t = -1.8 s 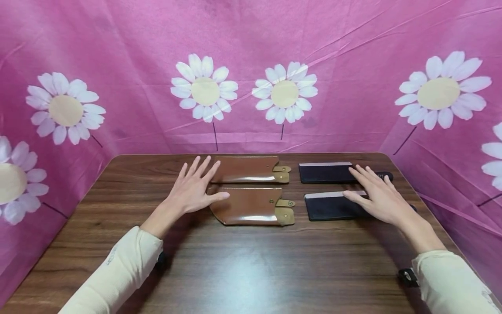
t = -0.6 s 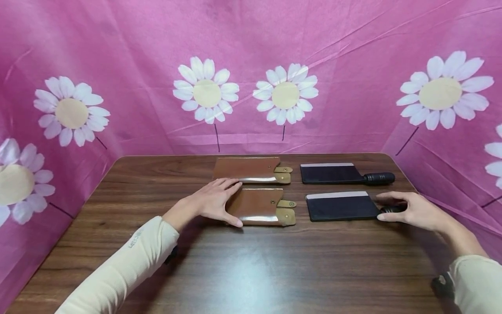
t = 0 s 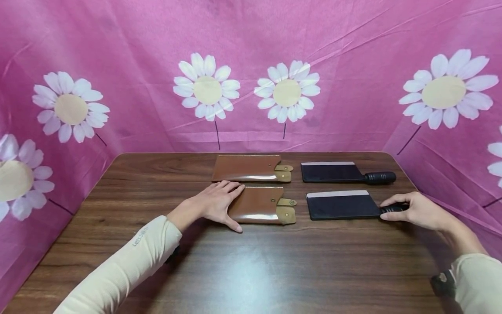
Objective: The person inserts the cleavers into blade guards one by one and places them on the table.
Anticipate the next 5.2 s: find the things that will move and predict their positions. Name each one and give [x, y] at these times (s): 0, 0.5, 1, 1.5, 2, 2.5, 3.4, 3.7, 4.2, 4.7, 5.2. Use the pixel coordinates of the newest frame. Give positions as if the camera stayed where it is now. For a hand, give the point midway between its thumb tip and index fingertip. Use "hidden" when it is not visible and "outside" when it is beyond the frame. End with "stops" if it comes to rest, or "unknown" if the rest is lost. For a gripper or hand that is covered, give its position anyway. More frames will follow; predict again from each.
brown leather blade guard: [253, 205] [253, 205] [254, 199] [252, 190] [248, 188] [248, 188] [249, 186] [250, 187] [251, 185] stops
black cleaver: [352, 205] [353, 204] [350, 197] [343, 192] [333, 191] [325, 190] [309, 188] [302, 188] [299, 187] [297, 188] [294, 188]
left hand: [248, 208] [248, 207] [247, 199] [245, 193] [243, 192] [243, 191] [245, 190] stops
right hand: [390, 214] [389, 212] [386, 205] [381, 201] [371, 200] [363, 199] [338, 198] [329, 197] [322, 195] [316, 195] [310, 194]

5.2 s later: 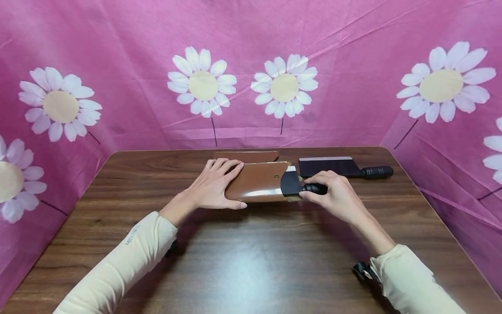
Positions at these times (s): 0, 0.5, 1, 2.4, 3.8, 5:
brown leather blade guard: [253, 182] [252, 181] [257, 180] [256, 190] [255, 197] [252, 200]
black cleaver: [293, 185] [291, 183] [294, 182] [291, 192] [288, 201] [297, 204]
left hand: [248, 184] [248, 184] [254, 182] [256, 194] [255, 192] [253, 164]
right hand: [308, 190] [304, 188] [305, 186] [302, 198] [302, 200] [363, 163]

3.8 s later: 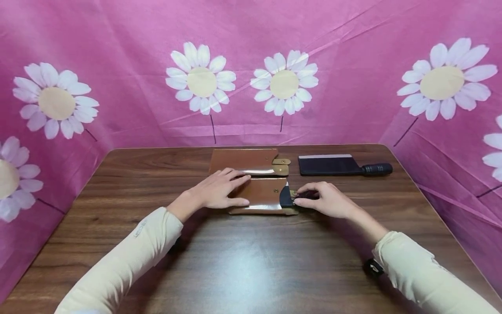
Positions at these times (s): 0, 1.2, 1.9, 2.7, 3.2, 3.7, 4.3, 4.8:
black cleaver: [336, 165] [336, 165] [336, 165] [336, 166] [331, 163] [324, 160] [318, 161] [312, 160]
left hand: [254, 190] [253, 162] stops
right hand: [302, 198] [363, 161] [369, 169] [370, 171] [365, 166] [360, 164] [352, 166] [346, 165]

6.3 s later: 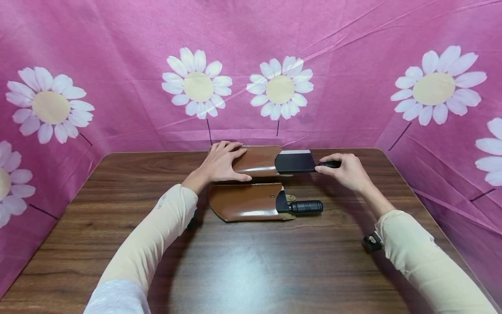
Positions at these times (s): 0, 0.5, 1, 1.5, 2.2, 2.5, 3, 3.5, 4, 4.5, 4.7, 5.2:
brown leather blade guard: [252, 161] [256, 161] [258, 160] [257, 160] [264, 160] [263, 158] [264, 157] [263, 157] [260, 161] hidden hidden hidden
left hand: [253, 163] [258, 163] [260, 162] stops
right hand: [324, 166] [315, 165] [306, 164] [303, 164] [295, 163] [294, 162] [294, 160] [293, 160] [288, 162] [286, 165] stops

